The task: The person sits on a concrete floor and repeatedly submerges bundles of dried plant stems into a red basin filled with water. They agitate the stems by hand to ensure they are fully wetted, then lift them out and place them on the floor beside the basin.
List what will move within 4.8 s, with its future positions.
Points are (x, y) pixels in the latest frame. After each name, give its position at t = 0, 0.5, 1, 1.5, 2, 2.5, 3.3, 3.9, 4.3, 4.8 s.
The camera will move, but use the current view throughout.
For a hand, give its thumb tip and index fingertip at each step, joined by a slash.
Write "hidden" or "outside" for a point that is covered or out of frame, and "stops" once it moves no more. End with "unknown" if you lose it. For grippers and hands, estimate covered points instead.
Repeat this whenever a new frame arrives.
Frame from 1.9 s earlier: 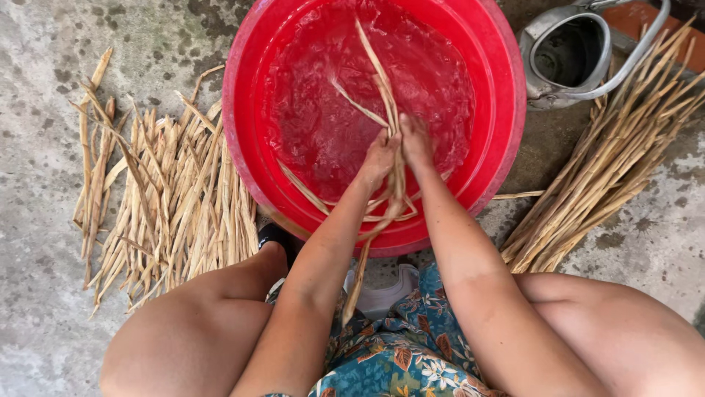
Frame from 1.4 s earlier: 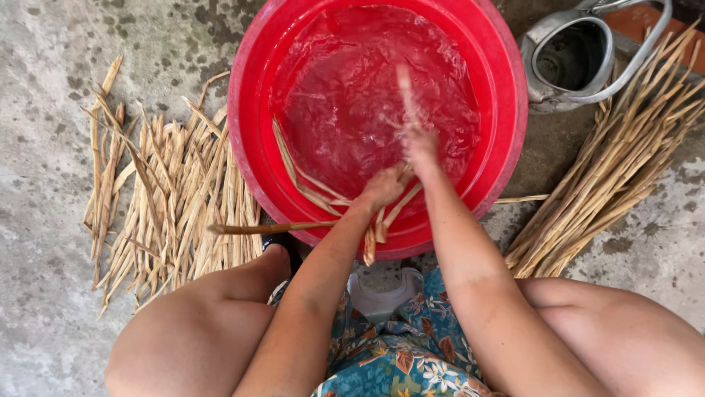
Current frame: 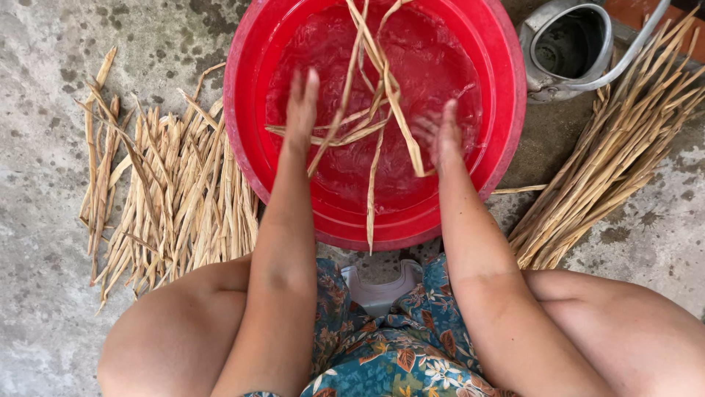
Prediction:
small bundle of dried plant stems: (377, 94) (351, 118) (351, 116) (369, 117) (364, 118) (360, 113) (354, 97) (348, 101) (345, 101) (363, 81)
left hand: (316, 69)/(297, 65) (354, 107)/(384, 97) (353, 105)/(373, 102) (360, 116)/(380, 113) (384, 114)/(379, 115) (325, 91)/(334, 90) (358, 103)/(390, 111) (369, 124)/(365, 121) (372, 143)/(376, 150) (379, 112)/(398, 114)
right hand: (451, 90)/(435, 100) (337, 115)/(356, 92) (342, 116)/(349, 83) (360, 108)/(362, 117) (414, 94)/(404, 102) (362, 137)/(362, 133) (362, 106)/(358, 112) (391, 112)/(392, 118) (398, 121)/(391, 127) (379, 108)/(383, 94)

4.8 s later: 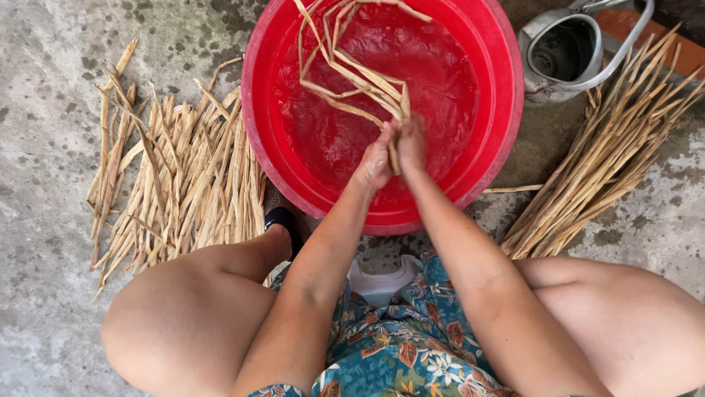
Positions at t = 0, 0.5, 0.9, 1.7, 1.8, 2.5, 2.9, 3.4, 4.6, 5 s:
small bundle of dried plant stems: (369, 86) (362, 95) (350, 104) (342, 88) (342, 91) (370, 95) (424, 109) (413, 40) (465, 89) (427, 26)
left hand: (382, 116)/(400, 120) (387, 139)/(383, 124) (386, 138)/(395, 151) (372, 145)/(373, 150) (370, 140)/(370, 150) (414, 172)/(401, 166) (385, 150)/(366, 144) (409, 84)/(400, 94) (413, 160)/(398, 156) (333, 98)/(334, 96)
right hand: (383, 112)/(387, 100) (406, 110)/(402, 109) (368, 145)/(365, 144) (397, 120)/(393, 123) (388, 147)/(385, 151) (384, 122)/(382, 128) (437, 53)/(434, 60) (396, 31)/(390, 21) (509, 11)/(494, 10) (597, 24)/(531, 27)

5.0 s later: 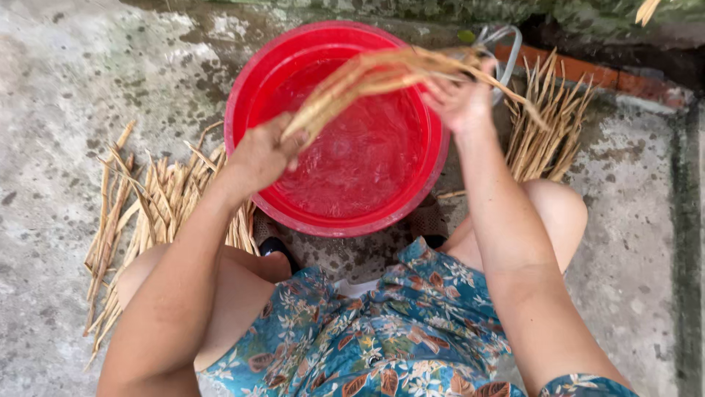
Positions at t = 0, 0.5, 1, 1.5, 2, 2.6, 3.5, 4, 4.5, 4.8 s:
small bundle of dried plant stems: (369, 75) (386, 132) (352, 91) (394, 145) (364, 116) (366, 86) (355, 95) (349, 99) (373, 113) (389, 118)
left hand: (301, 135)/(303, 136) (363, 187)/(349, 190) (277, 152)/(276, 155) (360, 199)/(348, 194) (345, 170)/(334, 167) (359, 83)/(348, 67) (343, 77)/(372, 85) (344, 73)/(364, 83) (380, 104)/(382, 133) (385, 139)/(387, 146)
right hand: (498, 56)/(453, 69) (388, 88)/(385, 91) (462, 67)/(441, 88) (402, 95)/(397, 99) (386, 89)/(363, 105) (355, 86)/(353, 82) (365, 67)/(344, 60) (352, 80)/(347, 58) (374, 66)/(369, 54) (459, 16)/(434, 27)

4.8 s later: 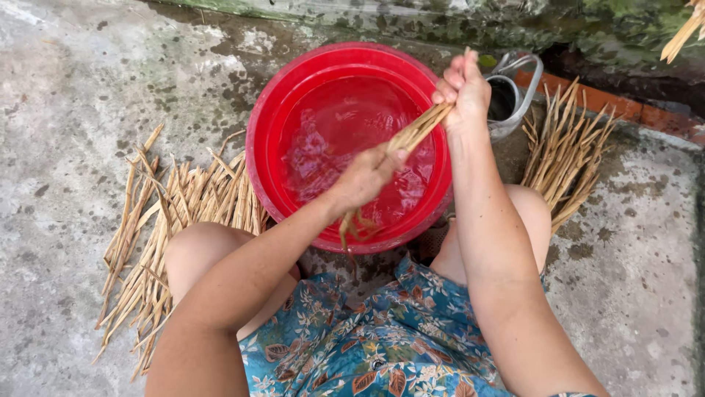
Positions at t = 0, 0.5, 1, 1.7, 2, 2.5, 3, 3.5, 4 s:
small bundle of dried plant stems: (405, 138) (395, 149) (343, 116) (384, 124) (374, 119) (340, 118) (345, 98) (342, 84) (345, 83)
left hand: (400, 158)/(402, 165) (400, 152)/(398, 169) (340, 61)/(354, 64) (370, 107)/(394, 118) (361, 106)/(384, 120) (316, 47)/(329, 54) (353, 84)/(357, 82) (367, 92)/(368, 78) (356, 88)/(363, 77)
right hand: (482, 43)/(456, 52) (402, 86)/(389, 91) (360, 125)/(354, 105) (393, 90)/(388, 81) (375, 99)/(359, 116) (341, 144)/(332, 131) (365, 124)/(352, 138) (396, 118)/(380, 118) (374, 118)/(373, 115)

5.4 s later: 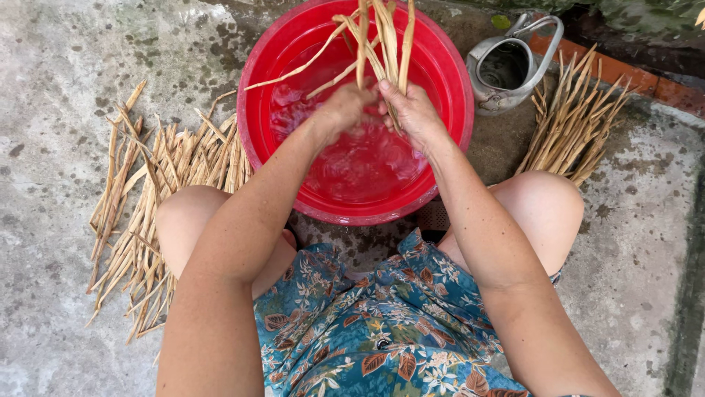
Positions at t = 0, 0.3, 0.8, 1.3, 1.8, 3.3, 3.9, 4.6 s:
small bundle of dried plant stems: (380, 57) (374, 65) (352, 60) (298, 108) (357, 109) (378, 137) (375, 74) (347, 100)
left hand: (374, 83)/(379, 94) (384, 113)/(389, 108) (367, 68)/(364, 65) (239, 9)/(259, 15) (319, 97)/(308, 102) (298, 59)/(314, 61) (325, 146)/(320, 152) (380, 153)/(370, 170)
right hand: (380, 83)/(373, 93) (371, 101)/(374, 115) (349, 117)/(345, 129) (354, 195)/(351, 196) (421, 160)/(420, 158) (482, 194)/(491, 195) (383, 143)/(386, 137) (363, 167)/(371, 175)

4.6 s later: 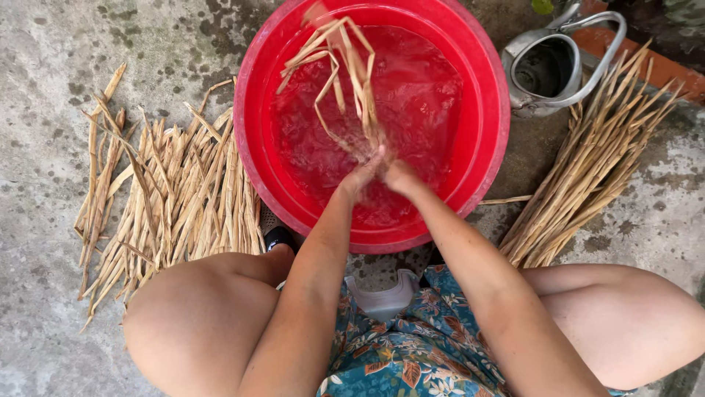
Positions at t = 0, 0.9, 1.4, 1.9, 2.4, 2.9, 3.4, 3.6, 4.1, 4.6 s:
small bundle of dried plant stems: (355, 83) (412, 93) (370, 92) (359, 89) (392, 113) (384, 81) (378, 82) (365, 85) (377, 121) (479, 81)
left hand: (389, 145)/(376, 159) (277, 68)/(293, 85) (335, 137)/(339, 154) (388, 134)/(379, 142) (327, 46)/(341, 47) (296, 83)/(298, 98) (341, 141)/(337, 153) (361, 141)/(350, 152) (360, 68)/(371, 73) (286, 38)/(310, 49)
right hand: (369, 160)/(378, 167) (516, 144)/(512, 143) (347, 172)/(347, 170) (380, 169)/(378, 171) (489, 179)/(486, 179) (462, 117)/(463, 125) (375, 170)/(369, 168) (412, 141)/(402, 138) (424, 168)/(432, 174) (621, 144)/(613, 155)

